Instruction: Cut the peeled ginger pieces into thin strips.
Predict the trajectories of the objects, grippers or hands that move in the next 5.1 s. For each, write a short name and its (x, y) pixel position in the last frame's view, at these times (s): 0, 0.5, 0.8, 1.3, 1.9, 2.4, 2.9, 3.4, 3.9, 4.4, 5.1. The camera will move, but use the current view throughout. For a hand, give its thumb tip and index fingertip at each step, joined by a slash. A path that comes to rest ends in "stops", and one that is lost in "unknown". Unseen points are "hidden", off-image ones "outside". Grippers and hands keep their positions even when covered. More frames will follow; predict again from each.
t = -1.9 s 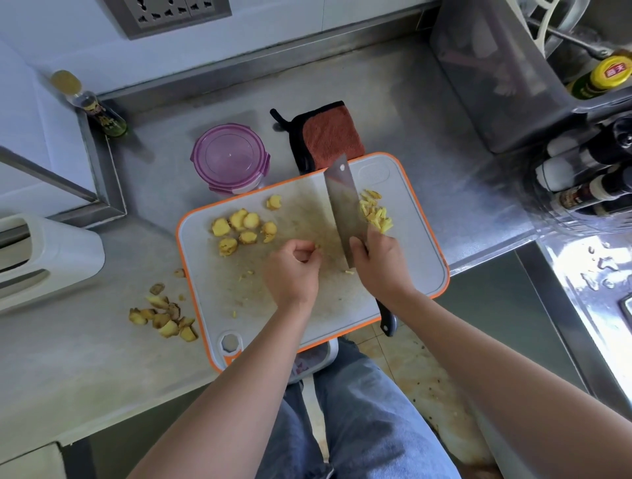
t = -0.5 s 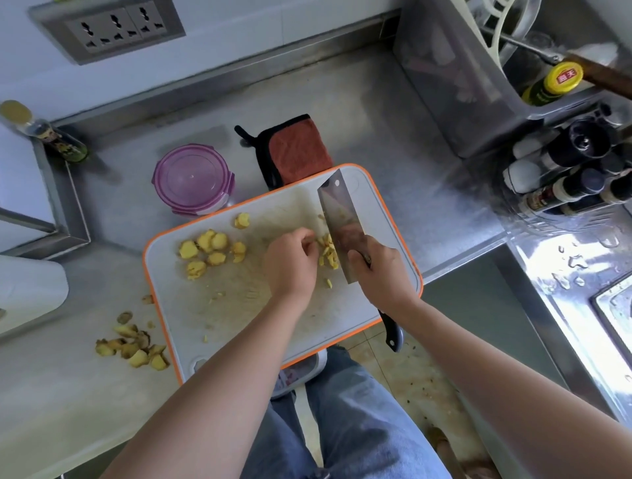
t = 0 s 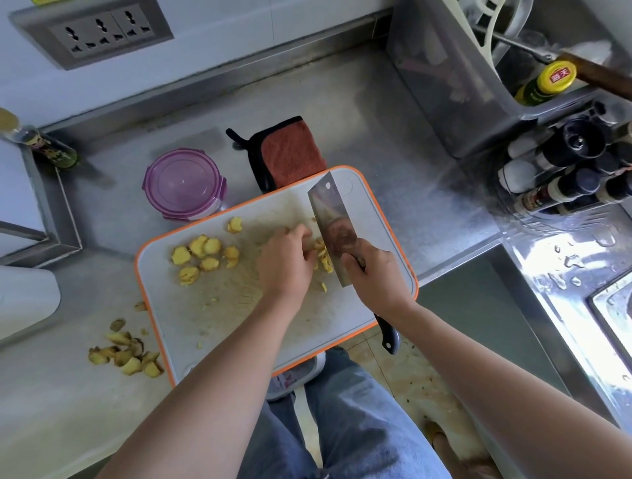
cleaver with black handle: (343, 245) (339, 244) (307, 254) (299, 263) (297, 260) (293, 262) (309, 244) (317, 247) (308, 235) (307, 234) (321, 287)
peeled ginger piece: (235, 224) (235, 224) (235, 224) (235, 224) (235, 224) (235, 224) (235, 224) (235, 224) (235, 224) (237, 222) (251, 256)
left hand: (313, 248)/(310, 237) (302, 260)/(299, 256) (277, 273)/(279, 267) (284, 268)/(284, 272) (285, 267)/(285, 267) (284, 268)/(286, 267) (277, 265)/(282, 273) (239, 267)/(242, 268) (219, 220)/(215, 226) (239, 220)/(235, 222) (255, 254)/(250, 263)
right hand: (349, 254)/(353, 265) (345, 251)/(342, 262) (317, 262)/(325, 272) (307, 272)/(315, 278) (305, 274)/(314, 279) (302, 273)/(307, 274) (314, 251)/(320, 264) (323, 252)/(331, 268) (312, 240)/(308, 237) (314, 243)/(301, 228) (334, 292)/(347, 289)

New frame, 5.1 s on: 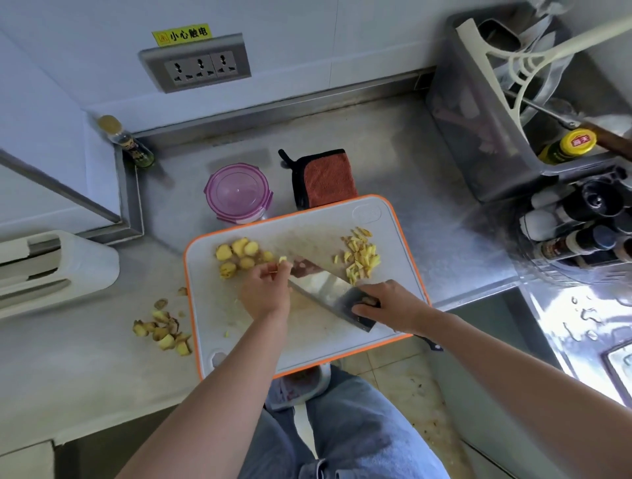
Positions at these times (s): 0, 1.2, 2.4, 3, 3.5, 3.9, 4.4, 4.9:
cleaver with black handle: (341, 298) (323, 272) (319, 275) (312, 266) (321, 281) (311, 266) (317, 278) (315, 279)
peeled ginger piece: (283, 261) (310, 282) (309, 285) stops
left hand: (287, 260)/(281, 267) (309, 280)/(309, 288) stops
right hand: (353, 305)/(364, 304) (333, 281)/(340, 288) (327, 284)/(333, 289) (321, 275)/(327, 281) (329, 290)/(335, 298) (320, 276)/(324, 283) (326, 289)/(333, 296) (324, 292)/(330, 298)

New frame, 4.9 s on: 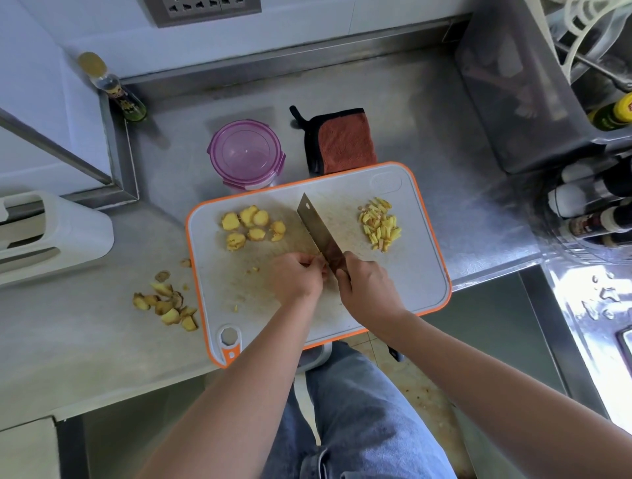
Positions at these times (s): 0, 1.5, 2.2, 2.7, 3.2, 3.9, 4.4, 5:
cleaver with black handle: (332, 254) (342, 240) (368, 240) (347, 240) (346, 239) (350, 237) (346, 257) (347, 251)
peeled ginger piece: (276, 230) (276, 230) (276, 230) (276, 230) (279, 228) (300, 242) (327, 260) (327, 262)
left hand: (319, 256)/(325, 264) (322, 258)/(329, 272) (280, 250)/(283, 258) (274, 218)/(274, 214) (274, 220)/(273, 224) (299, 234)/(295, 235) (326, 253)/(322, 253) (328, 254)/(327, 259)
right hand: (342, 267)/(348, 274) (346, 249)/(353, 259) (375, 249)/(380, 267) (355, 246)/(355, 247) (354, 247)/(356, 253) (358, 246)/(355, 247) (356, 268)/(368, 278) (357, 263)/(367, 270)

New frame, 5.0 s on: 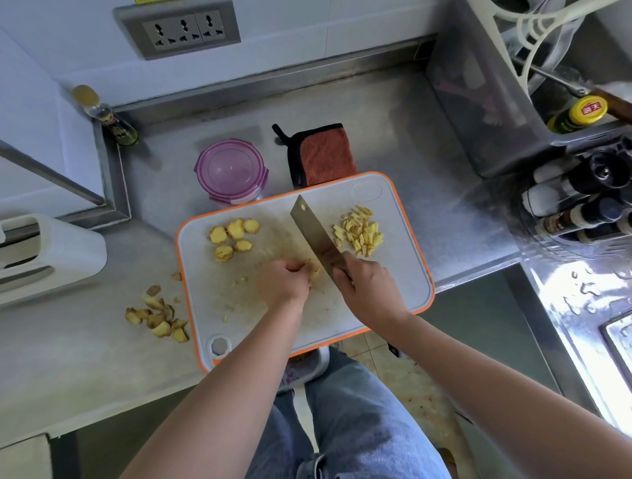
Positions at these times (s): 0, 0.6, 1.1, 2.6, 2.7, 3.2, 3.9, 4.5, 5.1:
cleaver with black handle: (329, 257) (324, 265) (321, 247) (320, 257) (321, 258) (321, 266) (323, 251) (320, 263) (315, 261)
right hand: (339, 268)/(349, 274) (339, 277)/(343, 281) (328, 258)/(334, 263) (330, 270)/(339, 278) (329, 271)/(336, 278) (330, 278)/(338, 286) (329, 260)/(335, 267) (325, 275)/(334, 283) (323, 273)/(329, 277)

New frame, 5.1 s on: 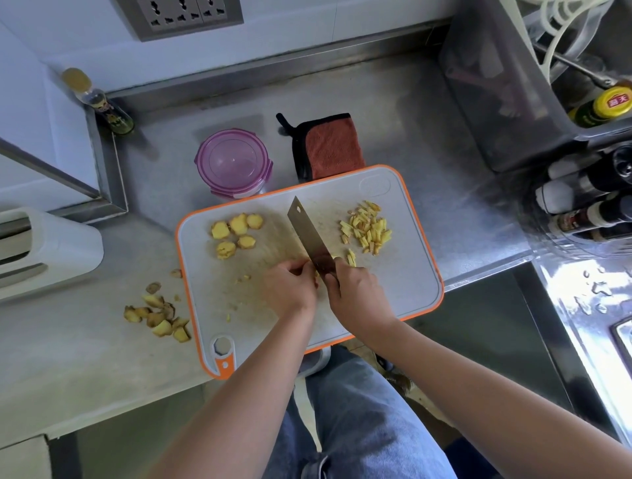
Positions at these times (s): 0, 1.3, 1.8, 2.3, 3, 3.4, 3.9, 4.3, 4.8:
cleaver with black handle: (322, 259) (319, 259) (335, 260) (335, 232) (322, 259) (312, 255) (309, 260) (309, 256) (322, 256)
left hand: (308, 261)/(315, 262) (284, 261)/(290, 265) (285, 263)/(292, 270) (341, 235)/(342, 247) (310, 250)/(322, 266) (295, 250)/(305, 264) (291, 251)/(299, 270) (302, 248)/(303, 273) (300, 244)/(304, 269)
right hand: (330, 271)/(336, 275) (323, 268)/(321, 264) (347, 266)/(345, 278) (366, 269)/(363, 261) (352, 261)/(338, 232) (359, 262)/(341, 232) (356, 255)/(342, 231) (334, 232)/(336, 222) (326, 292)/(326, 239)

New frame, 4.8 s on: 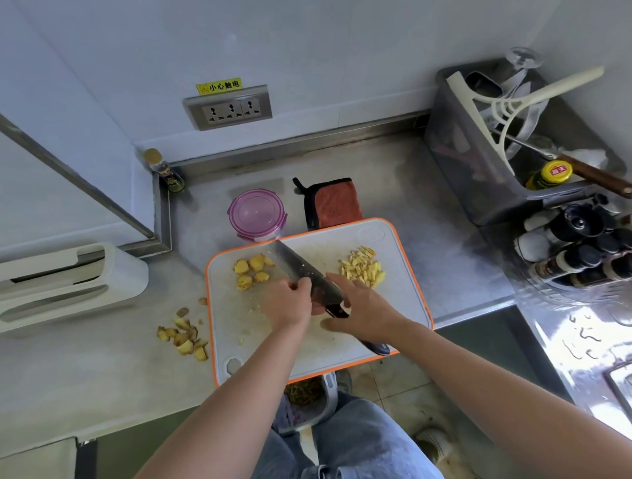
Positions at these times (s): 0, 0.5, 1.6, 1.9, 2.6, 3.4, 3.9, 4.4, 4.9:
cleaver with black handle: (321, 287) (373, 326) (342, 269) (332, 265) (325, 261) (340, 290) (324, 292) stops
peeled ginger piece: (257, 263) (257, 263) (257, 263) (257, 263) (257, 259) (307, 295) stops
left hand: (304, 277)/(306, 298) (271, 282)/(285, 294) (260, 280)/(264, 288) (240, 275)/(237, 268) (257, 264)/(251, 258) (305, 295)/(300, 294) (301, 291)/(298, 295) (306, 293)/(301, 297) (305, 290)/(306, 296)
right hand: (323, 318)/(325, 274) (385, 324)/(411, 331) (356, 275)/(364, 290) (341, 275)/(338, 283) (334, 271)/(327, 273) (349, 297)/(347, 306) (333, 307)/(337, 314) (328, 308)/(333, 310) (328, 304)/(333, 304)

